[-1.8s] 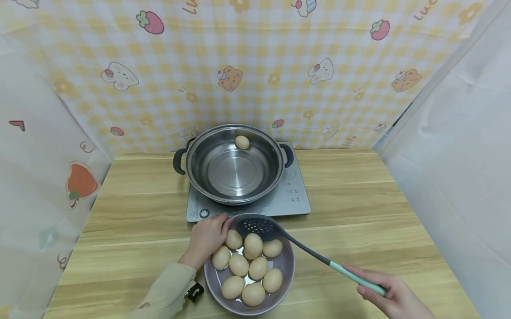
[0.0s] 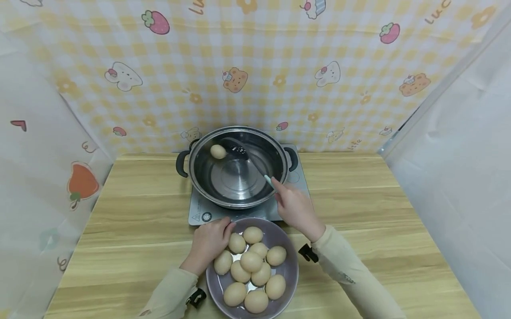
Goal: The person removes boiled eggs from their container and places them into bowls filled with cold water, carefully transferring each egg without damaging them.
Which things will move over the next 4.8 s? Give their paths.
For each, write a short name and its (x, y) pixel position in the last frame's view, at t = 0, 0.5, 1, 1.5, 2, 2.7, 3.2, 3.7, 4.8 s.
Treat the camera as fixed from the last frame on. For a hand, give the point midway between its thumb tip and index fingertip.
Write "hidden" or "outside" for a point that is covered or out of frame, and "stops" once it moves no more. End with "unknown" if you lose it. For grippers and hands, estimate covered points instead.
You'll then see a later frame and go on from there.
black slotted spoon with mint handle: (252, 162) (236, 183) (248, 204) (257, 209) (271, 210) (306, 227) (311, 240) (320, 235) (322, 181)
light brown egg: (218, 152) (204, 174) (217, 191) (222, 191) (230, 192) (259, 211) (268, 233) (270, 242) (270, 242)
right hand: (271, 187) (259, 209) (272, 234) (283, 233) (300, 228) (353, 261) (363, 276) (371, 274) (333, 201)

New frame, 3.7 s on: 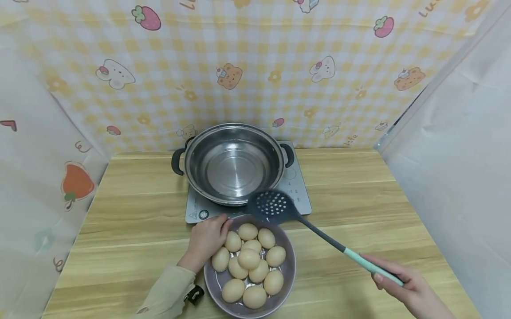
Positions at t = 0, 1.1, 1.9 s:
black slotted spoon with mint handle: (316, 230) (318, 177) (309, 185)
right hand: (367, 269) (330, 196) (312, 215)

